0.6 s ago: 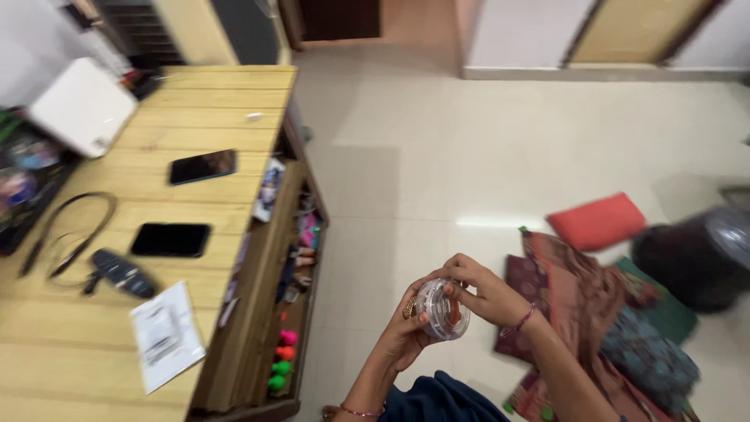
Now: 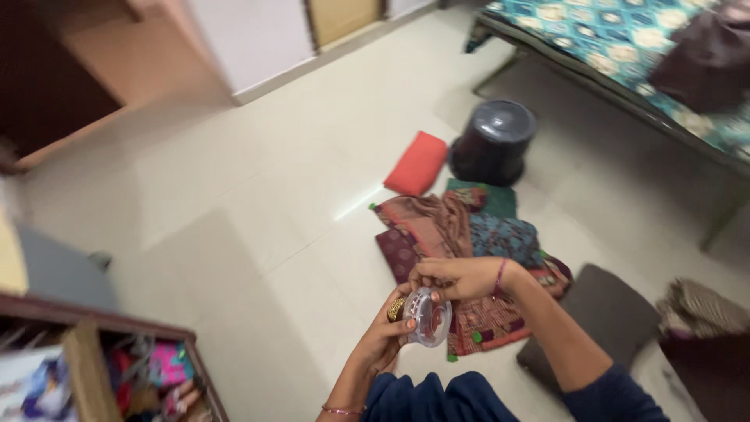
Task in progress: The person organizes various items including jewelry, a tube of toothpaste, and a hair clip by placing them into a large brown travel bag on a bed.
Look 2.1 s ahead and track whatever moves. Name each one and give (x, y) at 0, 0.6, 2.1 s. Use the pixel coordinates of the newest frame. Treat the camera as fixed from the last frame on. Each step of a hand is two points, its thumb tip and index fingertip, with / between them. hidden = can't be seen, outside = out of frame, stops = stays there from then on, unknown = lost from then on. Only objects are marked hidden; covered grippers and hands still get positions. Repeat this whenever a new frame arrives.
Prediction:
clear round plastic container: (427, 318) (464, 249) (607, 165)
small gold ornament: (395, 309) (438, 235) hidden
left hand: (415, 323)/(419, 287) (449, 246)/(468, 228) (583, 147)/(612, 158)
right hand: (430, 301)/(413, 287) (474, 223)/(473, 222) (627, 179)/(630, 173)

